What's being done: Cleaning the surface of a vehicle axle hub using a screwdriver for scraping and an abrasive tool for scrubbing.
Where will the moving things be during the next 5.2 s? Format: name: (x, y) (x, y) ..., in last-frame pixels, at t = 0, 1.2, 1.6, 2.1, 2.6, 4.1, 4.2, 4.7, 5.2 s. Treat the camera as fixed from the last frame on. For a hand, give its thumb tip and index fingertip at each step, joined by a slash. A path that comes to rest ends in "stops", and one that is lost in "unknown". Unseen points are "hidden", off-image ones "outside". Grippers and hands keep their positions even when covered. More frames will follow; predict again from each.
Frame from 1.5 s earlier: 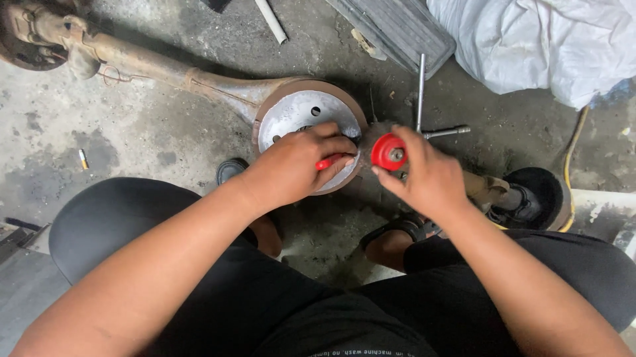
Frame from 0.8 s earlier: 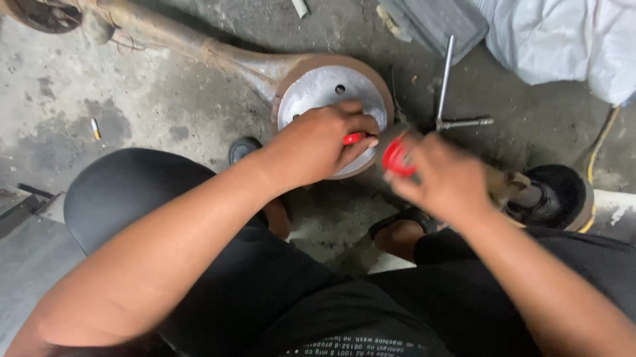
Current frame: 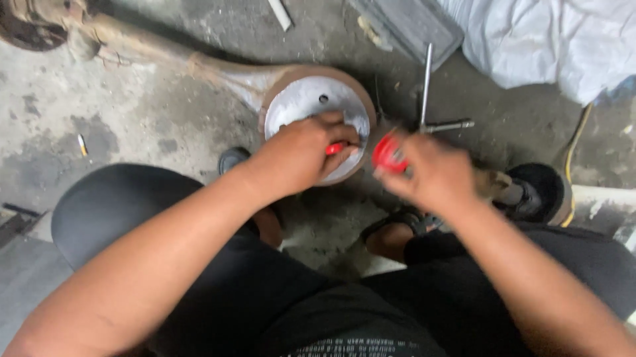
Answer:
red-handled screwdriver: (336, 149) (331, 143) (338, 140) (350, 173) (338, 165) (328, 150) (326, 141) (331, 148) (327, 143)
red wire cup brush: (390, 152) (375, 189) (395, 148) (420, 149) (405, 149) (397, 146) (370, 179) (395, 145) (374, 166)
left hand: (354, 153)/(355, 147) (350, 147)/(351, 141) (356, 147)/(354, 142) (371, 171)/(376, 160) (359, 177)/(358, 176) (350, 149)/(341, 149) (350, 148)/(338, 151) (350, 153)/(348, 147) (346, 149)/(345, 144)
right hand: (378, 177)/(392, 143) (369, 199)/(377, 163) (379, 175)/(390, 136) (408, 171)/(424, 128) (394, 172)/(410, 130) (376, 179)/(389, 142) (365, 196)/(373, 163) (374, 182)/(390, 152) (369, 184)/(377, 146)

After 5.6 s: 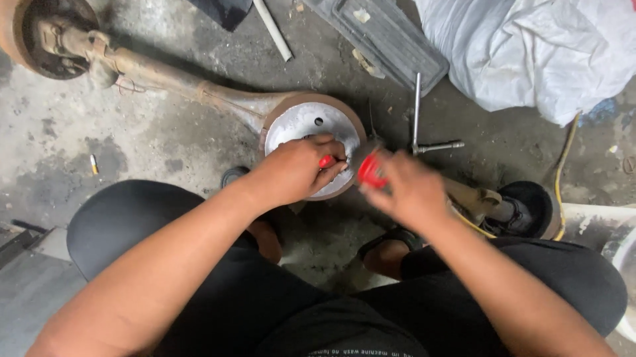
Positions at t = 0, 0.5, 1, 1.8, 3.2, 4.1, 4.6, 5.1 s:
red-handled screwdriver: (327, 162) (325, 158) (324, 155) (340, 187) (322, 157) (325, 162) stops
red wire cup brush: (372, 169) (381, 162) (365, 183) (391, 156) (370, 175) (376, 166) (362, 186) (362, 181)
left hand: (343, 166)/(342, 160) (343, 163)/(341, 161) (344, 163)/(344, 159) (348, 202)/(341, 202) (340, 158)/(337, 154) stops
right hand: (363, 195)/(373, 162) (368, 185)/(380, 152) (361, 200)/(376, 172) (378, 175)/(394, 142) (362, 194)/(380, 165) (367, 189)/(383, 155) (360, 201)/(380, 172) (358, 200)/(372, 167)

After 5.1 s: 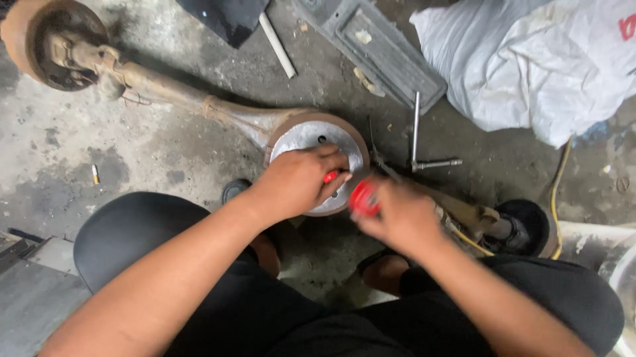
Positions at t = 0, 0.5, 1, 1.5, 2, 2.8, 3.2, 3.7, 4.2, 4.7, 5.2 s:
red-handled screwdriver: (332, 177) (334, 180) (332, 177) (316, 167) (259, 152) (234, 146) (243, 152) (259, 144) (256, 142) (259, 139) (265, 136)
red wire cup brush: (365, 196) (389, 171) (388, 176) (363, 193) (353, 159) (335, 157) (328, 181) (351, 149) (320, 145) (302, 184) (294, 193)
left hand: (345, 176)/(344, 170) (346, 177)/(347, 171) (345, 177)/(345, 172) (321, 175)/(320, 169) (279, 159)/(277, 156) (244, 146)/(251, 130) (241, 154)/(249, 134) (251, 148)/(262, 130) (253, 146)/(261, 137) (261, 145)/(267, 132) (265, 142)/(269, 131)
right hand: (361, 215)/(375, 182) (372, 200)/(394, 173) (380, 195)/(396, 162) (359, 209)/(367, 177) (345, 187)/(350, 150) (325, 181)/(332, 141) (323, 211)/(319, 172) (339, 177)/(355, 146) (316, 173)/(318, 134) (304, 200)/(302, 171) (297, 212)/(289, 180)

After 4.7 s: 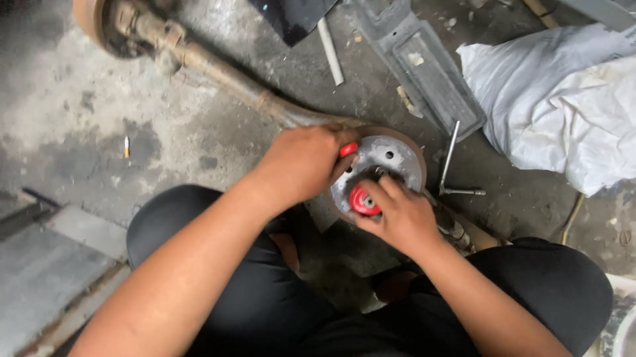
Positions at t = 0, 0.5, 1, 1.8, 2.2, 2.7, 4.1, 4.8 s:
red wire cup brush: (365, 197) (354, 204) (372, 173) (405, 158) (387, 200) (407, 198) (374, 189) (391, 168)
left hand: (351, 156)/(354, 144) (352, 153)/(352, 143) (349, 146)/(352, 133) (363, 149)/(361, 140) (363, 151)/(361, 143) (365, 150)/(360, 141) (374, 156)/(369, 145) (372, 155)/(364, 146)
right hand: (361, 213)/(369, 185) (353, 223)/(353, 191) (366, 193)/(376, 157) (392, 181)/(408, 144) (377, 222)/(391, 189) (396, 223)/(407, 190) (369, 204)/(383, 175) (381, 193)/(394, 159)

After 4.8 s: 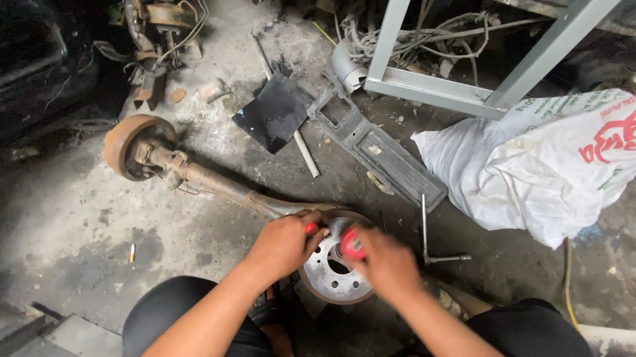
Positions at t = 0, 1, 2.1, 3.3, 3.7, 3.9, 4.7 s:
red-handled screwdriver: (311, 228) (299, 217) (313, 231) (325, 248) (313, 243) (319, 250) (314, 235)
red wire cup brush: (353, 243) (340, 242) (367, 224) (377, 258) (370, 255) (358, 270) (341, 283)
left hand: (325, 234)/(321, 227) (313, 221)/(311, 209) (318, 232)/(323, 220) (340, 252)/(345, 243) (332, 245)/(336, 240) (335, 253)/(338, 245) (329, 237)/(328, 231)
right hand: (349, 267)/(353, 234) (336, 263)/(336, 231) (354, 250)/(371, 220) (374, 280)/(379, 242) (365, 281)/(369, 245) (356, 291)/(354, 256) (345, 304)/(341, 266)

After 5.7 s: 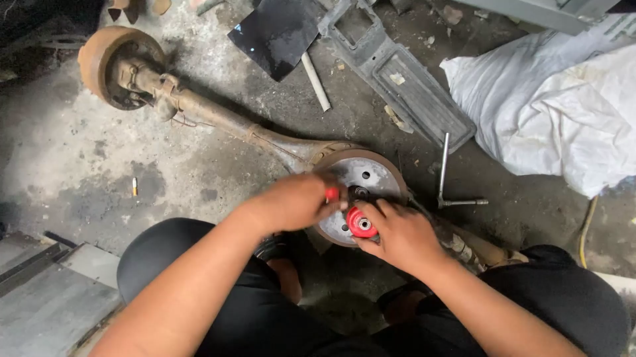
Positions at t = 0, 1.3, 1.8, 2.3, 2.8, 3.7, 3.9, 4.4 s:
red-handled screwdriver: (332, 193) (305, 160) (312, 163) (317, 173) (330, 184) (324, 185) (331, 186) (322, 175)
red wire cup brush: (362, 220) (333, 197) (335, 201) (372, 193) (396, 207) (385, 213) (385, 210) (369, 224)
left hand: (345, 205)/(334, 209) (320, 160)/(318, 154) (324, 164)/(324, 155) (338, 179)/(338, 177) (349, 187)/(351, 182) (353, 191)/(352, 192) (352, 193)/(350, 193) (348, 182)/(344, 177)
right hand: (361, 240)/(362, 202) (328, 218)/(334, 182) (337, 217)/(339, 179) (375, 216)/(377, 176) (391, 233)/(401, 196) (384, 238)/(387, 204) (381, 237)/(385, 202) (371, 243)/(372, 210)

